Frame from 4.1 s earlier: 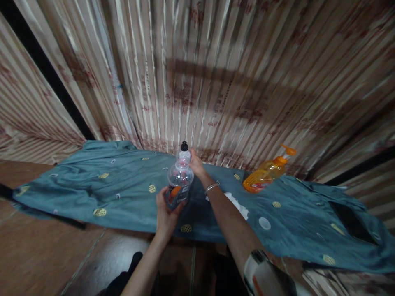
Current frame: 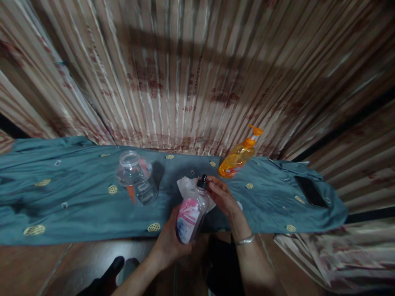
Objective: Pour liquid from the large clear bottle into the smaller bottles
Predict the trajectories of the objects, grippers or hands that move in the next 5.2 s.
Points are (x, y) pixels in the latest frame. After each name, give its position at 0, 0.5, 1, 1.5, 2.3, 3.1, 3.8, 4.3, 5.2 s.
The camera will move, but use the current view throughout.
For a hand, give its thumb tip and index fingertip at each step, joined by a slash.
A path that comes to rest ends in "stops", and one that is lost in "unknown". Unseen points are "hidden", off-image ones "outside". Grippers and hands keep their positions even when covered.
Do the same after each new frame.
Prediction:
large clear bottle with orange handle: (137, 178) (137, 178) (137, 178) (137, 178) (137, 178) (137, 178) (140, 176) (141, 174) (150, 176)
small clear bottle with pink label: (193, 215) (194, 217) (195, 220) (194, 219) (190, 206) (212, 173) (201, 180) (201, 181) (200, 178)
black bottle cap: (202, 182) (205, 184) (207, 186) (229, 179) hidden hidden (224, 197) stops
left hand: (192, 241)/(188, 207) (193, 246)/(188, 207) (194, 249)/(191, 211) (196, 250)/(191, 210) (195, 234)/(182, 199) (164, 213)/(157, 213) (155, 198)/(132, 179) (144, 186)/(140, 182) (159, 210)/(153, 191)
right hand: (208, 183)/(201, 180) (205, 188)/(199, 187) (207, 190)/(201, 187) (221, 182)/(223, 184) (214, 190)/(211, 187) (202, 185)/(206, 179) (191, 196)/(197, 186) stops

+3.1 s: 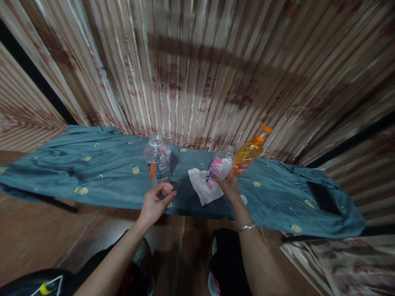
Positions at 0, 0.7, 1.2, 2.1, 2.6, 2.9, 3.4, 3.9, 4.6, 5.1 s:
large clear bottle with orange handle: (157, 161) (158, 161) (158, 161) (169, 157) (168, 158) (168, 159) (158, 149) (157, 147) (172, 162) (176, 160)
small clear bottle with pink label: (221, 165) (210, 172) (210, 173) (209, 171) (209, 171) (209, 172) (209, 170) (209, 170) (209, 168) (212, 169)
left hand: (177, 190)/(170, 191) (168, 182)/(151, 164) (160, 171)/(156, 167) (175, 184)/(169, 172) (169, 188)/(162, 172) (166, 187)/(155, 172) (150, 171)/(150, 164) (149, 170)/(152, 163) (148, 178)/(150, 168) (155, 174)/(162, 171)
right hand: (210, 174)/(215, 170) (200, 184)/(206, 177) (200, 187)/(207, 177) (201, 185)/(206, 179) (200, 185)/(206, 178) (200, 184)/(205, 179) (199, 182)/(203, 177) stops

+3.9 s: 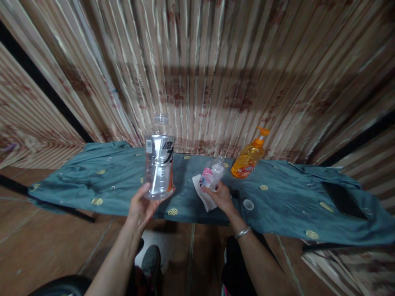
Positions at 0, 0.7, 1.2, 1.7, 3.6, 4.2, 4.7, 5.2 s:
large clear bottle with orange handle: (160, 159) (175, 171) (178, 169) (187, 175) (172, 172) (171, 173) (170, 173) (165, 171)
left hand: (153, 181)/(156, 173) (153, 188)/(156, 178) (159, 183)/(166, 180) (170, 191)/(166, 176) (156, 179)/(155, 174) (155, 179)/(154, 174) (154, 178)/(153, 174) (148, 176)/(148, 174)
right hand: (203, 187)/(207, 183) (202, 186)/(207, 183) (205, 186)/(210, 184) (205, 186)/(209, 183) (206, 187)/(211, 180) (206, 187)/(211, 180) stops

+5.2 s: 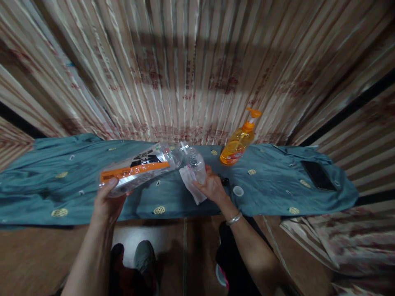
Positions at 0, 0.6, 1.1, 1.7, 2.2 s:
left hand: (119, 178)/(121, 174) (118, 175)/(114, 155) (119, 167)/(118, 157) (118, 178)/(111, 174) (116, 181)/(107, 177)

